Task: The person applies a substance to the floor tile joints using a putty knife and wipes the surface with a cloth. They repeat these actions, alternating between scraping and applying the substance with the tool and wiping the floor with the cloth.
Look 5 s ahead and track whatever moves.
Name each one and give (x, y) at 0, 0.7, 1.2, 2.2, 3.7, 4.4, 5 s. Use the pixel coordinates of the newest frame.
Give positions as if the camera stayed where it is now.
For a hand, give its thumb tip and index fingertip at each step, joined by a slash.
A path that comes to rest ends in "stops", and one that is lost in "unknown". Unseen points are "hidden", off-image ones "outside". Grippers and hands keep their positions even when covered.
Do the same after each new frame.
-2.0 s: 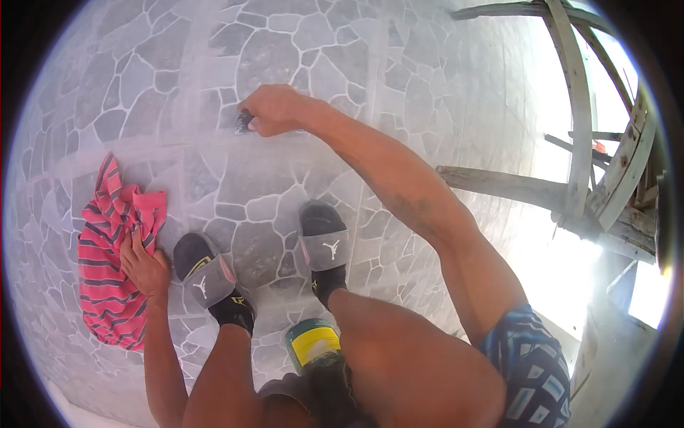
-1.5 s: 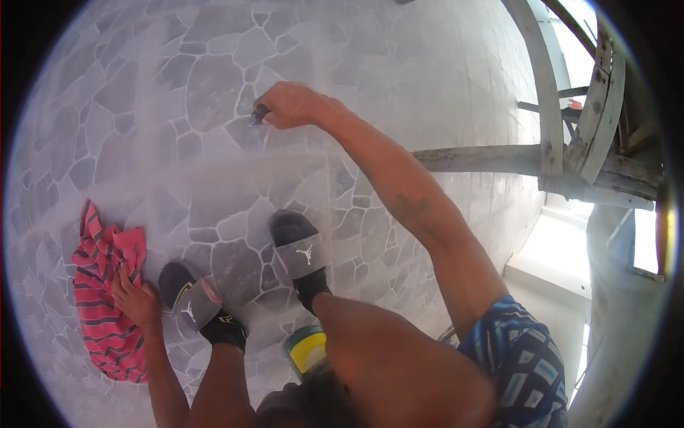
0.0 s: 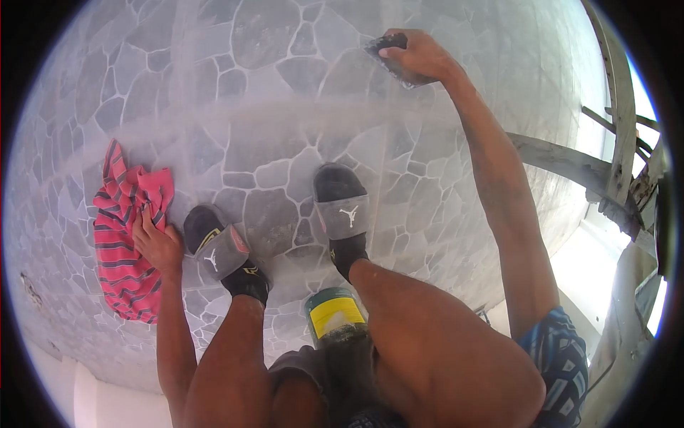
pink striped cloth: (130, 233) (129, 236) (130, 234) (130, 234) (131, 233) (128, 232) (116, 276)
dark flat putty knife: (390, 53) (393, 71) (382, 81) (408, 93) (411, 70) (427, 84) (219, 175)
left hand: (162, 225)/(144, 206) (162, 226)/(145, 207) (163, 225)/(146, 206) (160, 224)/(144, 205) (162, 224)/(145, 206) (161, 226)/(144, 206) (139, 251)/(118, 242)
right hand: (380, 65)/(378, 59) (387, 84)/(385, 79) (386, 83)/(384, 78) (411, 89)/(410, 81) (409, 73)/(409, 70) (419, 67)/(421, 66) (229, 175)/(217, 162)

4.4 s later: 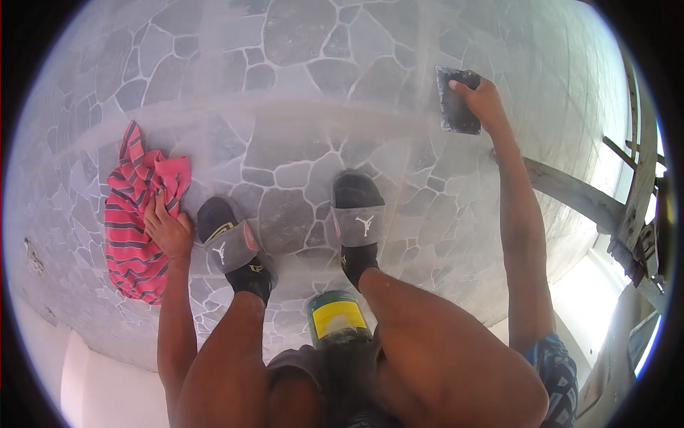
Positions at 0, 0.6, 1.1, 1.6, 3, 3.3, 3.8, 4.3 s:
pink striped cloth: (140, 216) (123, 257) stops
dark flat putty knife: (457, 102) (239, 171) (219, 129) (178, 125) (141, 152) (120, 134) (110, 160) (227, 81)
left hand: (174, 212)/(159, 192) (148, 234)/(128, 224) stops
right hand: (452, 83)/(453, 82) (249, 172)/(238, 158) (227, 141)/(216, 127) (191, 135)/(181, 122) (145, 149)/(140, 143) (129, 141)/(128, 134) (110, 157)/(109, 150) (200, 71)/(214, 61)

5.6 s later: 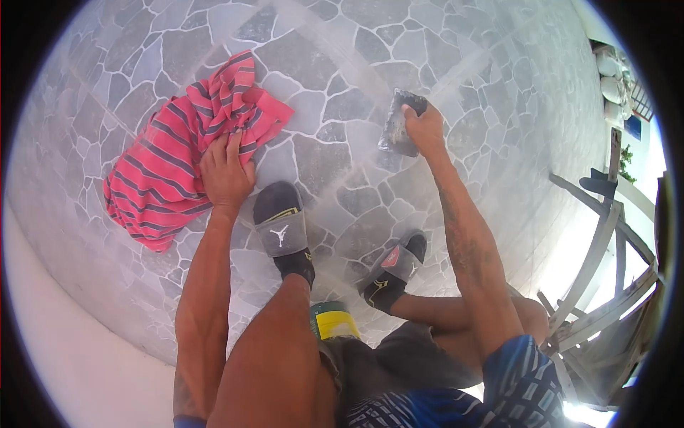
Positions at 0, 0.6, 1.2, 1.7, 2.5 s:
dark flat putty knife: (403, 122) (393, 105) (360, 113) (335, 83) (339, 79)
right hand: (408, 112)/(412, 108) (405, 117)/(396, 102) (376, 114)/(363, 100) (356, 87)/(349, 82) (359, 76)/(337, 67)

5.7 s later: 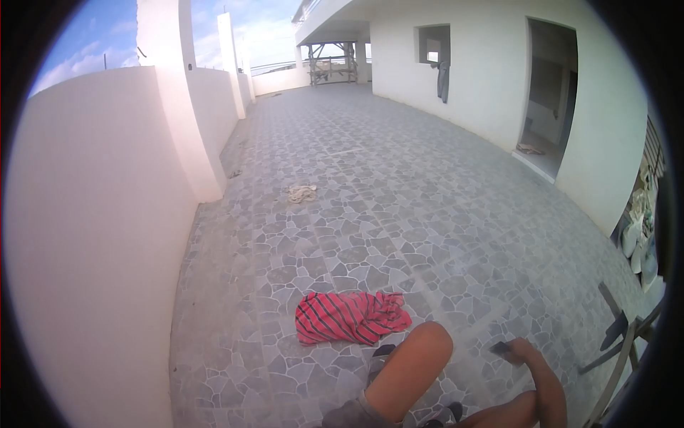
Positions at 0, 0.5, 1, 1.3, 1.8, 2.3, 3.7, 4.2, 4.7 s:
dark flat putty knife: hidden hidden (527, 346) (527, 374) (480, 391) hidden hidden hidden (562, 304)

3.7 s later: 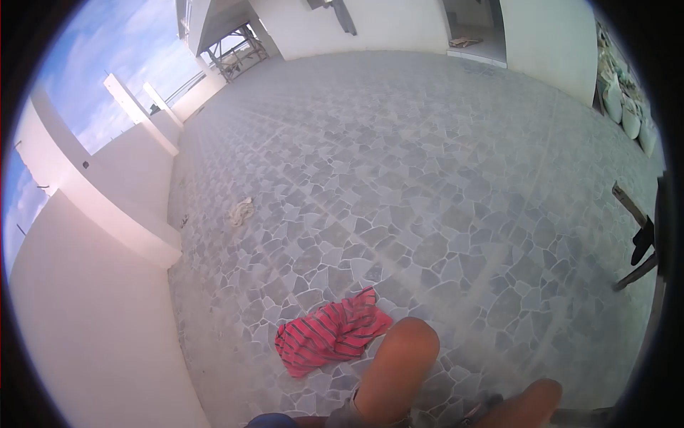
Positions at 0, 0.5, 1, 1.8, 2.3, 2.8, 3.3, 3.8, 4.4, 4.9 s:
dark flat putty knife: hidden hidden (576, 293) (527, 305) (514, 301) (502, 298) (496, 299) (494, 297) (499, 309) (516, 316)
left hand: (358, 395)/(353, 386) (322, 371)/(309, 376) unknown
right hand: (493, 377)/(500, 373) (545, 389)/(555, 384) (583, 307)/(588, 301) (536, 317)/(539, 309) unknown

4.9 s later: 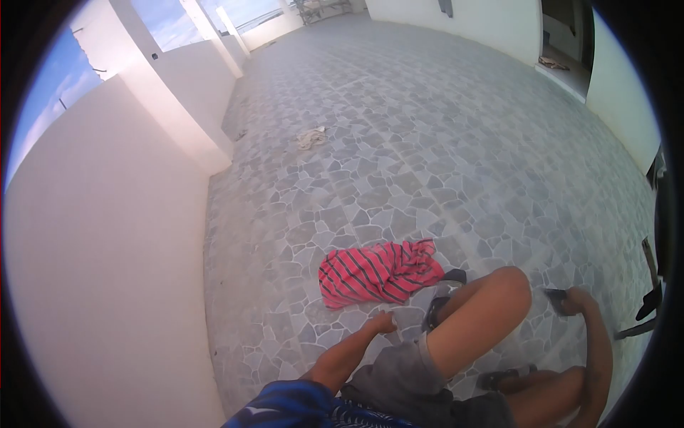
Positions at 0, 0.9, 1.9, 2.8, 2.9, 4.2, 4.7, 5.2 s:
pink striped cloth: (377, 273) (377, 273) (382, 271) (479, 258) (478, 241) (467, 253) (436, 219) (430, 205)
dark flat putty knife: (556, 300) (562, 347) (548, 355) (579, 333) (579, 332) (583, 323) (578, 328) (573, 316)
left hand: (398, 329)/(391, 311) (393, 317)/(385, 306) (415, 262)/(396, 255) (495, 294)/(499, 274) (481, 272)/(483, 252) (484, 291)/(490, 271) (462, 256)/(460, 237) (439, 234)/(437, 221)
right hand: (564, 305)/(567, 301) (570, 350)/(571, 345) (569, 355)/(566, 349) (589, 335)/(585, 328) (589, 338)/(585, 330) (591, 322)/(585, 316) (590, 329)/(585, 326) (586, 320)/(582, 315)

